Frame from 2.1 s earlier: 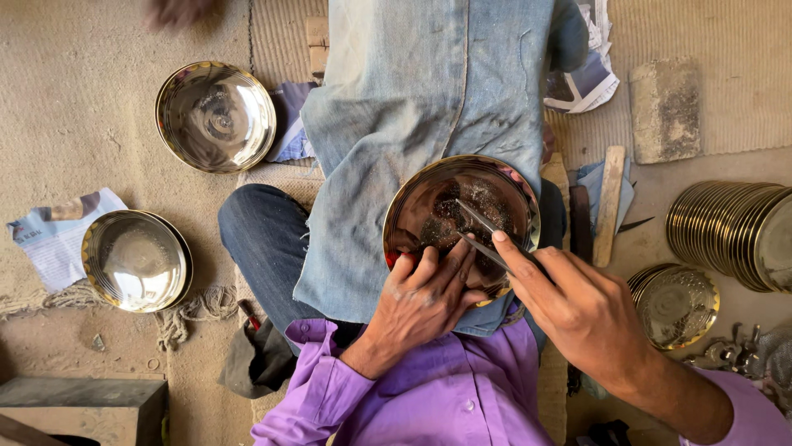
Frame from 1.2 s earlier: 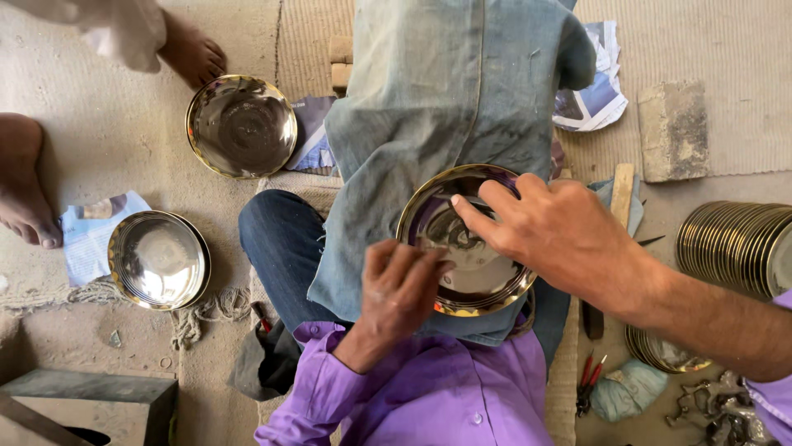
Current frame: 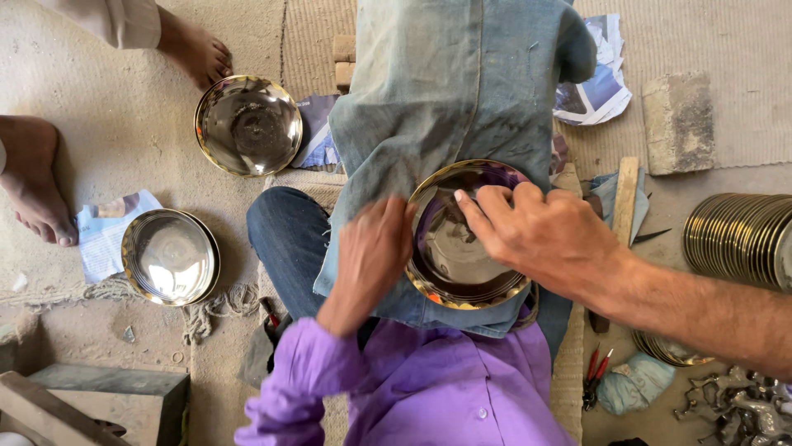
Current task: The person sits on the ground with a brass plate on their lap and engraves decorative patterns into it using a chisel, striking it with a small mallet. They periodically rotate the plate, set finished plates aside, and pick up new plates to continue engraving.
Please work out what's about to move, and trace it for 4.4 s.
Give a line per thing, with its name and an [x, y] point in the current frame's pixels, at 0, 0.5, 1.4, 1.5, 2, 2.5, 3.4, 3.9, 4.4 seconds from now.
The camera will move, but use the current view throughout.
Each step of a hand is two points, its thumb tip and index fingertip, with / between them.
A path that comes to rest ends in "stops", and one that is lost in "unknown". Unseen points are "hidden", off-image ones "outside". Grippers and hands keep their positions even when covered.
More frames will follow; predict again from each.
shiny brass plate: [474, 234] [468, 238] [468, 242] [468, 244] [464, 248] [468, 249] [464, 249] [465, 249] [175, 238]
metal divider compass: [499, 210] [502, 218] [498, 218] [498, 217] [499, 224] [502, 223] [506, 230] [507, 230] [505, 253]
left hand: [414, 213]/[401, 221] [406, 245]/[397, 256] [409, 242]/[395, 247] [420, 203]/[407, 201] [407, 256]/[394, 266] [416, 230]/[406, 224] [409, 276]/[391, 286] [406, 236]/[399, 239] [183, 288]/[191, 285]
right hand: [508, 214]/[470, 186] [513, 250]/[496, 179] [510, 250]/[499, 185] [510, 243]/[498, 185] [510, 262]/[497, 190] [509, 260]/[502, 190] [506, 269]/[509, 197] [504, 267]/[513, 199] [479, 270]/[516, 212]

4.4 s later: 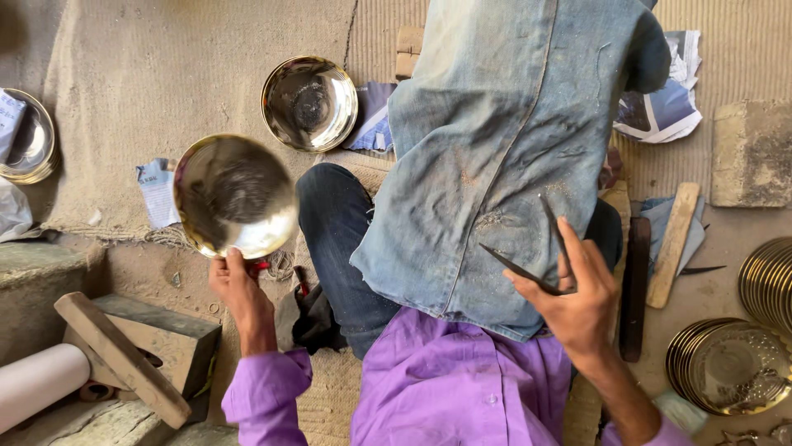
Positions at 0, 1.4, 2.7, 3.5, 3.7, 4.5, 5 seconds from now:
shiny brass plate: [235, 197] [219, 215] stops
shiny brass plate: [309, 104] [282, 121] [513, 228] stops
metal divider compass: [544, 258] [523, 279] [558, 251] [550, 246] [548, 246] [543, 221] [539, 205]
left hand: [233, 246]/[240, 244] [261, 148]/[270, 145] [519, 290]/[520, 254] [519, 286]/[522, 248] [519, 286]/[520, 248] [460, 192]/[452, 180] [445, 234]/[432, 252]
right hand: [514, 272]/[562, 218] [493, 281]/[547, 246] [571, 283]/[569, 233] [563, 282]/[554, 232] [563, 280]/[550, 232] [543, 207]/[500, 179] [559, 234]/[531, 170]

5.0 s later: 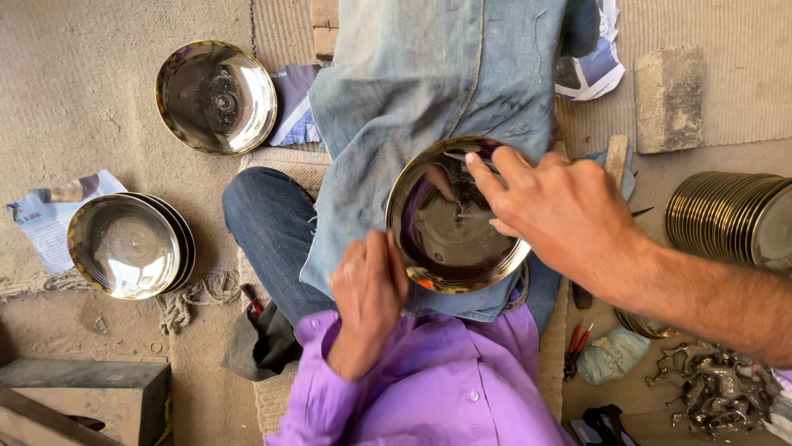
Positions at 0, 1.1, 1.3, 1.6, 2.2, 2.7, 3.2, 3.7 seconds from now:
metal divider compass: [486, 186] [493, 193] [495, 196] [491, 195] [494, 201] stops
left hand: [395, 227]/[384, 249] [414, 171]/[403, 166] [396, 228]/[384, 242] [415, 176]/[399, 169] [410, 188]/[392, 185] [398, 256]/[384, 268] [393, 222]/[378, 233] [404, 186]/[389, 184]
right hand: [509, 212]/[473, 150] [504, 231]/[497, 158] [505, 237]/[498, 161] [500, 234]/[496, 163] [501, 240]/[498, 167] [501, 245]/[503, 170] [498, 250]/[504, 173] [495, 248]/[505, 173]

